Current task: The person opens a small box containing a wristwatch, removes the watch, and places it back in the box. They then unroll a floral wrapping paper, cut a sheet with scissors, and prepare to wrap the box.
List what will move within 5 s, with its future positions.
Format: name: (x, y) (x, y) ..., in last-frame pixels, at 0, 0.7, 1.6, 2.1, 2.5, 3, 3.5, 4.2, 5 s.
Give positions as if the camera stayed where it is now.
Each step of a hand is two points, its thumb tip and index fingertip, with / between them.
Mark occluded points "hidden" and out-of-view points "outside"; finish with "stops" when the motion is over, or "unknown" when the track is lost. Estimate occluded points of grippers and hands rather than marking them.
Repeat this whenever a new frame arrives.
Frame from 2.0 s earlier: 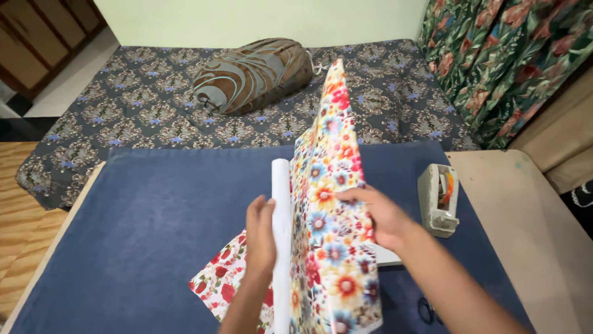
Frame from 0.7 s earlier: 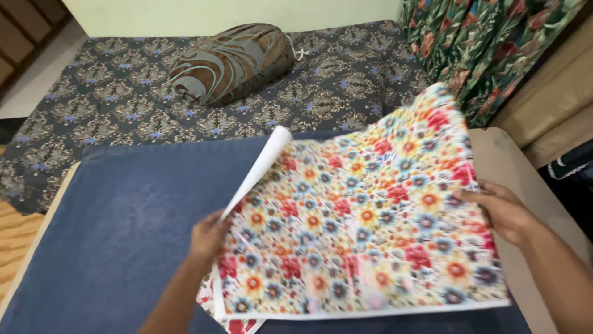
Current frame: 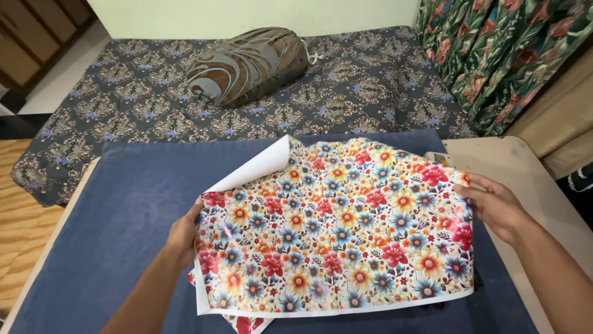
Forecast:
large multicolored floral wrapping paper: (335, 227) (332, 225) (287, 194) (255, 238) (229, 239) (227, 240) (197, 255) (162, 252) (162, 252)
small red rose wrapping paper: (243, 323) (243, 323) (243, 323) (276, 291) (299, 268) (293, 273) (278, 273) (271, 277) (269, 136)
left hand: (200, 203)/(214, 213) (266, 215)/(256, 208) (227, 190)/(242, 188) (198, 229)/(188, 222) (184, 228)/(172, 218) (187, 255)/(158, 257) (155, 296)/(143, 297) (155, 278)/(129, 269) (280, 158)/(257, 142)
right hand: (459, 189)/(455, 178) (405, 140)/(403, 123) (349, 174)/(341, 166) (322, 250)/(322, 237) (315, 267)/(314, 258) (291, 273)/(288, 261) (287, 284)/(296, 251) (290, 284)/(302, 259) (288, 207)/(276, 172)

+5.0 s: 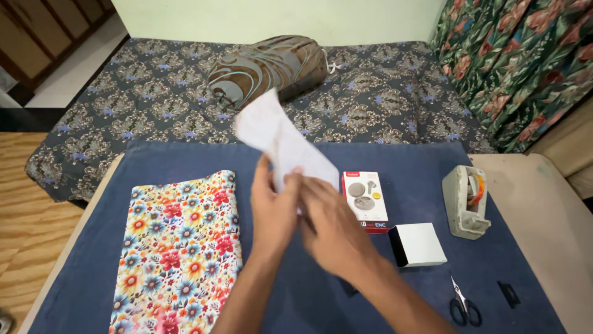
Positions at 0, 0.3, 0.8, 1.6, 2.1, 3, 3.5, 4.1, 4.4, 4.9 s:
small red rose wrapping paper: (283, 144) (301, 126) (352, 129) (363, 128) (334, 204) (321, 213) (319, 229) (268, 263) (268, 253) (300, 241)
black-handled scissors: (462, 304) (462, 304) (462, 304) (462, 304) (462, 304) (462, 304) (462, 304) (462, 304) (474, 286) outside
left hand: (294, 167)/(271, 150) (270, 181)/(280, 139) (270, 158)/(283, 152) (274, 139)/(291, 148) (246, 179)/(282, 185) (261, 221)/(262, 215) (252, 225)/(256, 217) (238, 306)/(240, 262) (248, 284)/(243, 256) (312, 253)/(306, 229)
right hand: (299, 218)/(289, 182) (330, 177)/(309, 160) (373, 128)/(355, 112) (425, 146)/(418, 130) (397, 212)/(392, 208) (382, 230)/(403, 182) (386, 244)/(378, 221) (459, 281)/(479, 272) (454, 302)/(481, 293) (583, 233)/(514, 233)

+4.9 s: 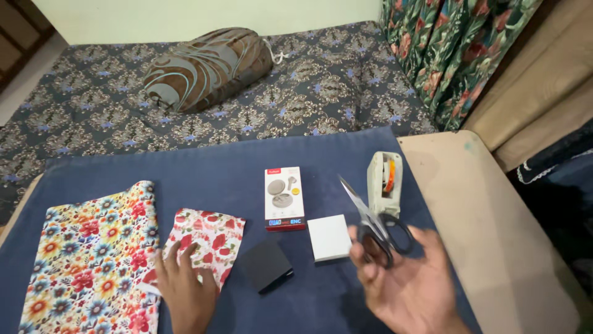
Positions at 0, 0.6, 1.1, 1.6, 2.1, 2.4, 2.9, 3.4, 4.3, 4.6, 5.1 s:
black-handled scissors: (375, 227) (314, 172) (292, 172) (277, 210) (345, 307) (346, 279) (338, 287) stops
off-white tape dispenser: (385, 186) (385, 186) (385, 186) (385, 186) (385, 186) (384, 179) (403, 182) (361, 181) (346, 213) (390, 200) (398, 208)
small black box: (267, 265) (267, 265) (267, 265) (267, 265) (267, 265) (267, 265) (267, 265) (267, 265) (267, 265) (267, 265) (287, 259)
left hand: (201, 267)/(191, 244) (238, 244)/(229, 215) (277, 171)/(282, 161) (272, 190)/(282, 196) (351, 291)/(340, 281) (344, 294)/(341, 273) (365, 222)/(361, 215) (302, 174)/(326, 176) (305, 171)/(341, 174) (319, 199)/(314, 196) (300, 271)/(272, 233)
right hand: (416, 229)/(356, 234) (313, 192)/(312, 166) (310, 193)/(298, 146) (382, 187)/(353, 188) (374, 215)/(412, 210) (367, 205)/(390, 207) (409, 188)/(410, 213) (407, 179)/(400, 205) (357, 256)/(364, 241) (391, 229)/(391, 241) (392, 235)/(413, 231)

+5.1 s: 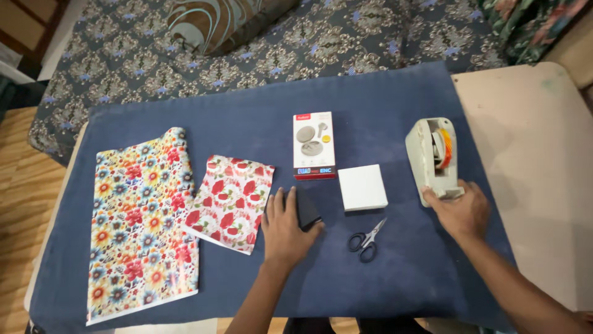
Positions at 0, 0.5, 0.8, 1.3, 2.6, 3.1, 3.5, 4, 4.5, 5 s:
small black box: (307, 212) (292, 199) (279, 199) (283, 196) (264, 165) (263, 165) (259, 159) (256, 153) (257, 158) hidden
white box sleeve: (362, 187) (362, 187) (362, 187) (342, 190) (325, 165) (321, 160) (311, 161) (291, 168) (288, 162) (288, 194)
left hand: (319, 225)/(290, 187) (303, 228)/(287, 179) (305, 223)/(261, 184) (304, 207)/(277, 185) (271, 167)/(265, 146) (269, 166)/(262, 140) (252, 153)/(253, 134) (270, 161)/(270, 136) (273, 164)/(274, 138) (280, 199)/(277, 171)
right hand: (423, 190)/(449, 186) (424, 223)/(451, 206) (358, 201)/(398, 176) (331, 207)/(370, 198) (337, 166)/(356, 154) (351, 159)/(356, 144) (336, 161)/(340, 150) (316, 171)/(332, 148) (333, 154)/(318, 140) (301, 198)/(313, 181)

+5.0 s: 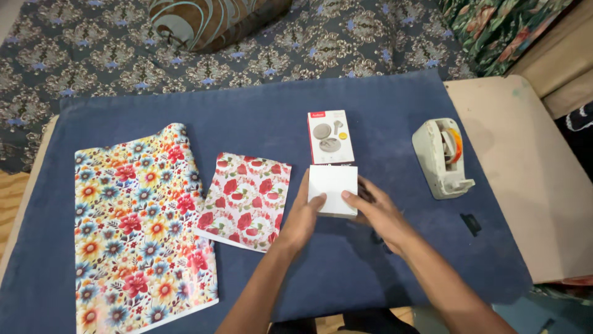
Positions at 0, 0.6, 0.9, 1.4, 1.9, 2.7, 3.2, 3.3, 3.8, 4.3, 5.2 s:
large multicolored floral wrapping paper: (144, 227) (144, 227) (144, 227) (144, 227) (150, 228) (157, 229) (164, 232) (164, 231) (166, 228) (160, 221) (160, 221)
small red rose wrapping paper: (246, 201) (246, 201) (246, 201) (246, 201) (246, 201) (246, 201) (246, 201) (246, 201) (246, 201) (246, 201) (404, 142)
small black box: hidden hidden hidden (313, 199) (323, 196) (399, 168) (383, 178) stops
white box sleeve: (334, 189) (329, 198) (330, 198) (333, 196) (339, 190) (418, 165) (408, 178) stops
red and white earbuds box: (331, 137) (331, 137) (331, 137) (331, 137) (331, 137) (331, 137) (331, 137) (337, 121) (352, 129) (355, 136) (355, 136)
left hand: (322, 196)/(311, 168) (322, 210)/(305, 190) (321, 208)/(302, 193) (241, 217)/(216, 202) (118, 286)/(90, 303) (129, 280)/(120, 290) (139, 286)/(123, 295) (141, 285)/(130, 292) (138, 279)/(112, 282) (227, 225)/(200, 202) (357, 171)/(354, 171)
right hand: (347, 193)/(348, 177) (336, 199)/(334, 188) (338, 198)/(336, 193) (339, 210)/(371, 184) (324, 216)/(359, 170) (396, 178)/(432, 149) (308, 171)/(343, 130) (313, 175)/(336, 135) (337, 161)/(357, 132) (274, 198)/(296, 175) (425, 120)/(429, 114)

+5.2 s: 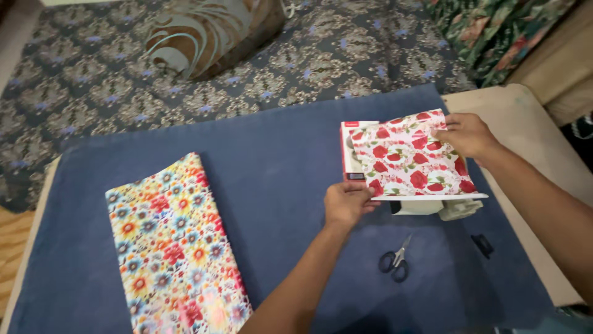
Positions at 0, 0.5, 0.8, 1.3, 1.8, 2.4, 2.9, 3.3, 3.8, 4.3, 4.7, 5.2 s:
large multicolored floral wrapping paper: (174, 252) (174, 252) (174, 252) (188, 262) (265, 227) (264, 237) (244, 242) (215, 242) (215, 263) (225, 260) (212, 243) (202, 231)
small red rose wrapping paper: (415, 158) (526, 180) (531, 207) (527, 229) (515, 222) stops
left hand: (371, 189)/(368, 189) (365, 212)/(369, 211) (294, 217)/(289, 209) (260, 268)/(235, 250) (302, 239)/(288, 221) (302, 258)/(294, 247) (265, 233)/(264, 226) (234, 237)/(232, 230) (107, 251)/(116, 243) (92, 283)/(91, 281) (156, 275)/(163, 271) (172, 257)/(192, 251)
right hand: (432, 134)/(435, 127) (530, 156)/(529, 158) (512, 167)/(512, 167) (525, 176)/(525, 172) (332, 258)/(334, 235) (308, 256)/(307, 259) (275, 255)/(280, 217) (236, 265)/(237, 242) (344, 237)/(349, 215) (363, 233)/(371, 224) (222, 208)/(218, 184) (228, 294)/(229, 270)

